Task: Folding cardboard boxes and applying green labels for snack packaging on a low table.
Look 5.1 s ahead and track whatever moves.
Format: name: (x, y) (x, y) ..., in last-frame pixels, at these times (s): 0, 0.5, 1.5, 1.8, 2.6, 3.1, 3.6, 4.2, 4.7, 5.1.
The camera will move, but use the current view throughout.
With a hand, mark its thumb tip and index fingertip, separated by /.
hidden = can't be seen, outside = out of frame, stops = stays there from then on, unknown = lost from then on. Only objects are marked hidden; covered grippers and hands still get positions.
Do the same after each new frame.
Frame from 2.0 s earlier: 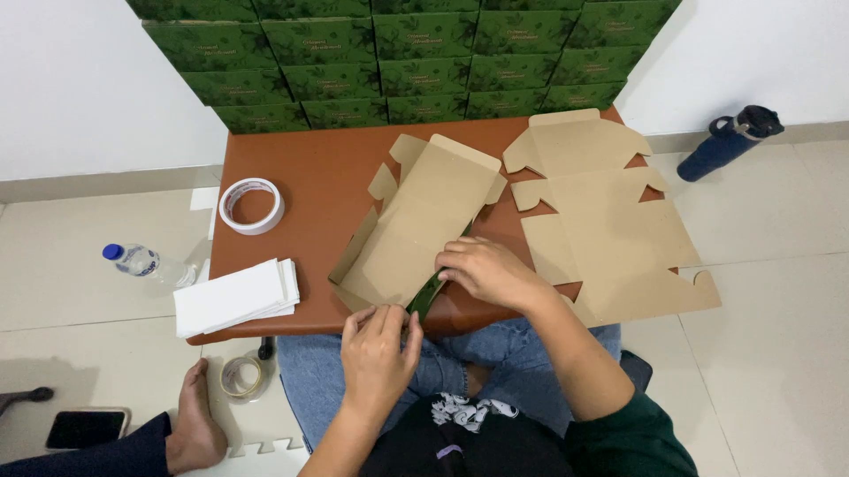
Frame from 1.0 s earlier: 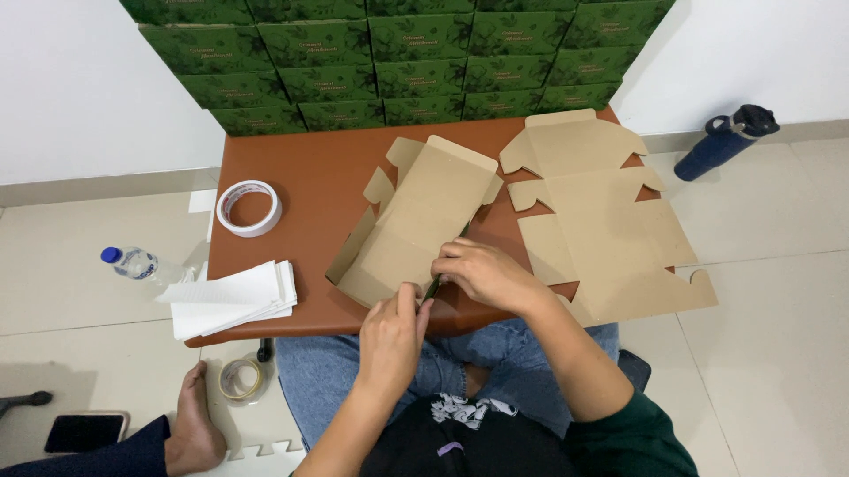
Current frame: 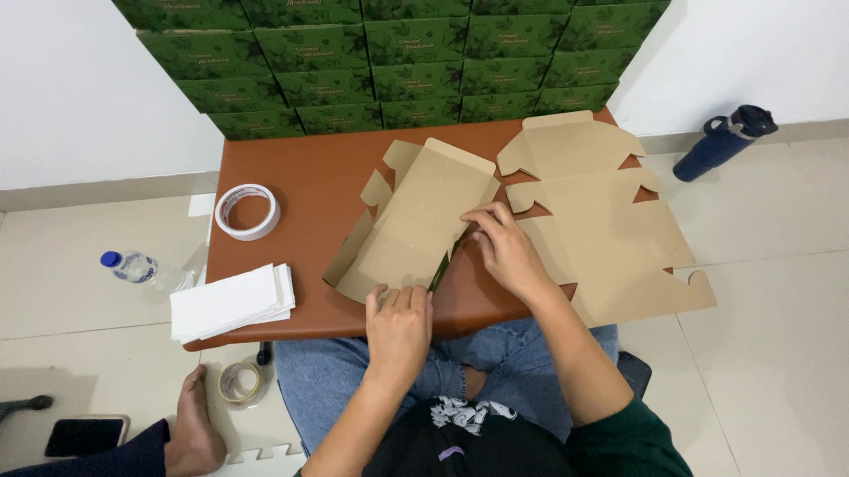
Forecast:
green and brown cardboard snack box: (410, 232) (409, 225) (410, 226) (411, 225) (408, 226) (408, 227) (411, 223) (421, 213) stops
left hand: (428, 290)/(422, 302) (425, 288)/(421, 300) (433, 289)/(423, 299) (436, 291)/(425, 299) (430, 291)/(424, 302) (427, 309)/(426, 292) (393, 303)/(419, 297) (405, 288)/(426, 282) (409, 279)/(418, 271) (407, 267)/(410, 268)
right hand: (481, 235)/(463, 221) (473, 247)/(461, 251) (446, 262)/(442, 265) (440, 272)/(433, 272) (438, 286)/(435, 290) (474, 257)/(463, 261) (487, 239)/(471, 237) (458, 281)/(447, 267) (451, 277)/(448, 274) (452, 276)/(449, 273)

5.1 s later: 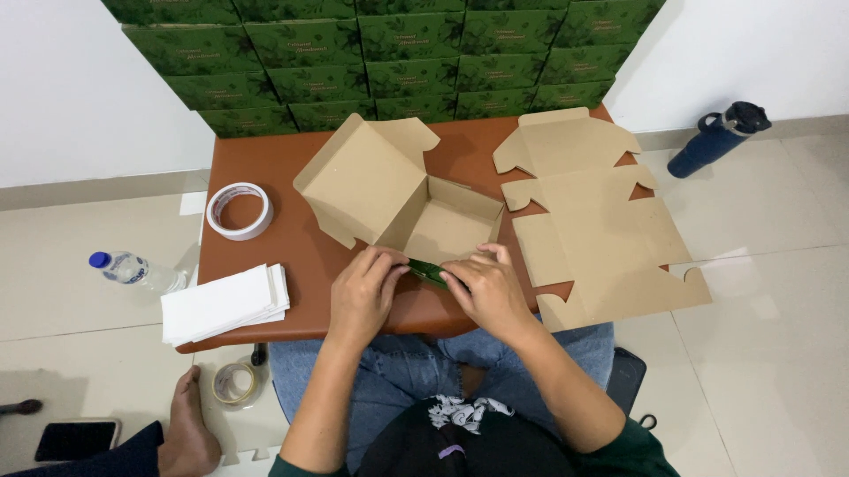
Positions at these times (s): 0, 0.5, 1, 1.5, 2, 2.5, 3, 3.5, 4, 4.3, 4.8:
left hand: (402, 265)/(405, 266) (415, 264)/(419, 267) (417, 269)/(420, 272) (415, 273)/(418, 276) (423, 276)/(424, 280) (421, 272)/(419, 278) (420, 267)/(424, 276) (421, 269)/(427, 271) (418, 269)/(421, 271) (404, 266)/(405, 269) (404, 260)/(403, 263)

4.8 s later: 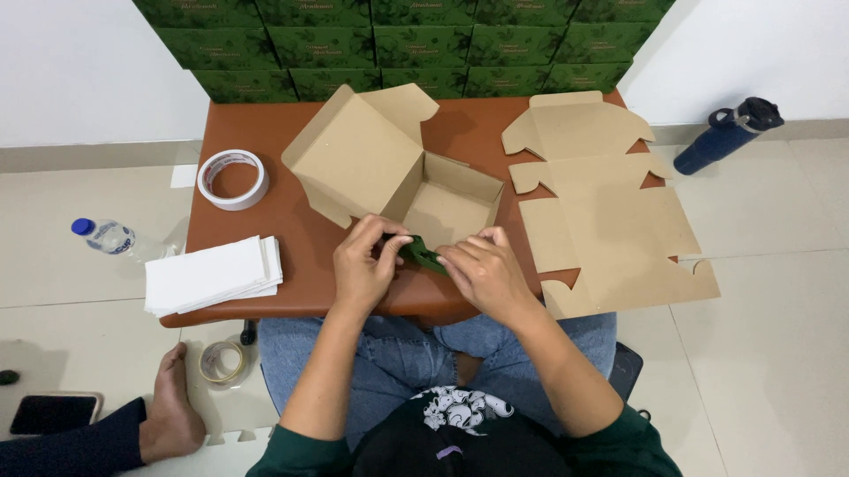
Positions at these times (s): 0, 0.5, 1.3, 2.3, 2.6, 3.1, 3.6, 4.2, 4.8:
left hand: (408, 235)/(407, 238) (409, 238)/(407, 239) (429, 249)/(428, 249) (421, 268)/(409, 268) (392, 254)/(383, 255) (355, 268)/(348, 239) (141, 303)/(109, 294) (152, 308)/(133, 297) (157, 306)/(145, 308)
right hand: (442, 257)/(438, 255) (444, 254)/(435, 246) (439, 261)/(433, 238) (479, 243)/(460, 240) (467, 249)/(442, 242) (428, 255)/(414, 238) (259, 283)/(243, 275) (250, 296)/(241, 286) (253, 290)/(250, 285)

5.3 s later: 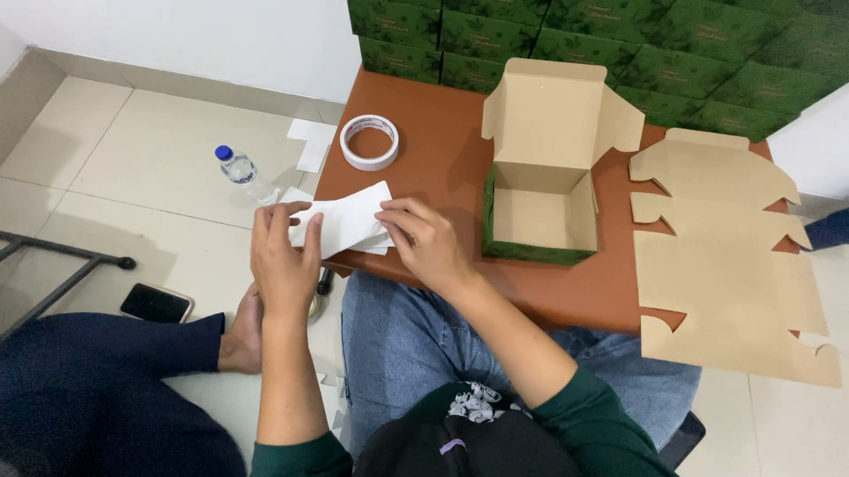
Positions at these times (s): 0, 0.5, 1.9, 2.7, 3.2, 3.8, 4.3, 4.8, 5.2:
green and brown cardboard snack box: (544, 175) (544, 175) (544, 175) (544, 175) (549, 174) (544, 209) stops
white folded paper napkin: (342, 220) (420, 224) (550, 216) (572, 220) (572, 220) (572, 220) (572, 220) hidden hidden
left hand: (320, 218)/(310, 209) (399, 238)/(391, 232) (522, 209)/(516, 197) (507, 168)/(478, 154) (515, 137)/(516, 109) (522, 199)/(498, 156) (539, 239)/(521, 173) (520, 232)/(526, 212) (516, 226)/(522, 212)
right hand: (387, 220)/(379, 221) (481, 218)/(454, 219) (561, 222)/(571, 215) (620, 186)/(622, 187) (652, 139)/(657, 117) (604, 233)/(625, 199) (608, 242)/(650, 184) (608, 242)/(613, 221) (600, 245)/(602, 234)

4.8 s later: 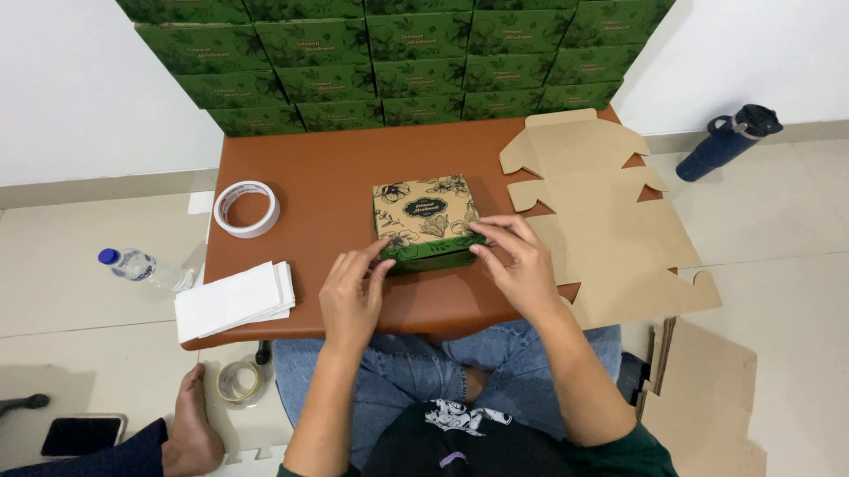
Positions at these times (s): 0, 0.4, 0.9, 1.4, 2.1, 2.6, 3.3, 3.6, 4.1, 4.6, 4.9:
green and brown cardboard snack box: (426, 220) (427, 223) (425, 224) (426, 226) (423, 219) (360, 64) outside outside outside outside outside
left hand: (392, 260)/(389, 240) (388, 255)/(387, 241) (384, 257)/(388, 247) (386, 264)/(386, 253) (387, 264)/(369, 227) (316, 126)/(281, 65) outside outside outside outside (390, 202)/(391, 167)
right hand: (473, 244)/(468, 225) (471, 247)/(467, 238) (474, 255)/(467, 243) (473, 256)/(467, 247) (472, 259)/(462, 233) (435, 119)/(422, 77) outside outside outside (424, 37)/outside (469, 223)/(470, 165)

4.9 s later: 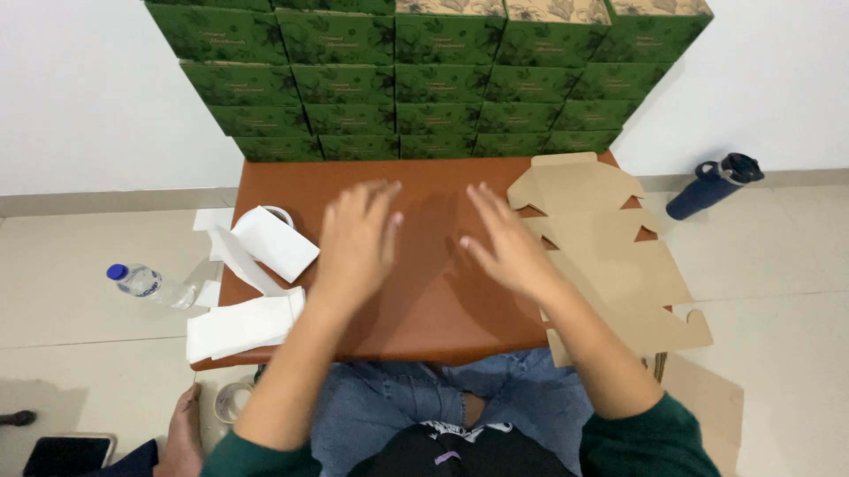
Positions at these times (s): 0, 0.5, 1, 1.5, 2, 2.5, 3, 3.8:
flat die-cut cardboard box blank: (604, 252) (604, 252) (604, 252) (605, 248) (600, 245) (608, 243) (461, 261) (427, 247)
left hand: (396, 220)/(399, 188) (461, 307)/(460, 271) (517, 345)/(518, 301) (580, 352)/(579, 310) (592, 308)/(575, 308) (587, 321)/(584, 298) (420, 357)/(431, 330) (366, 298)/(356, 283)
right hand: (467, 242)/(470, 189) (459, 301)/(467, 265) (590, 344)/(592, 302) (621, 353)/(620, 317) (646, 328)/(626, 312) (650, 308)/(629, 286) (494, 337)/(479, 322) (477, 291)/(475, 277)

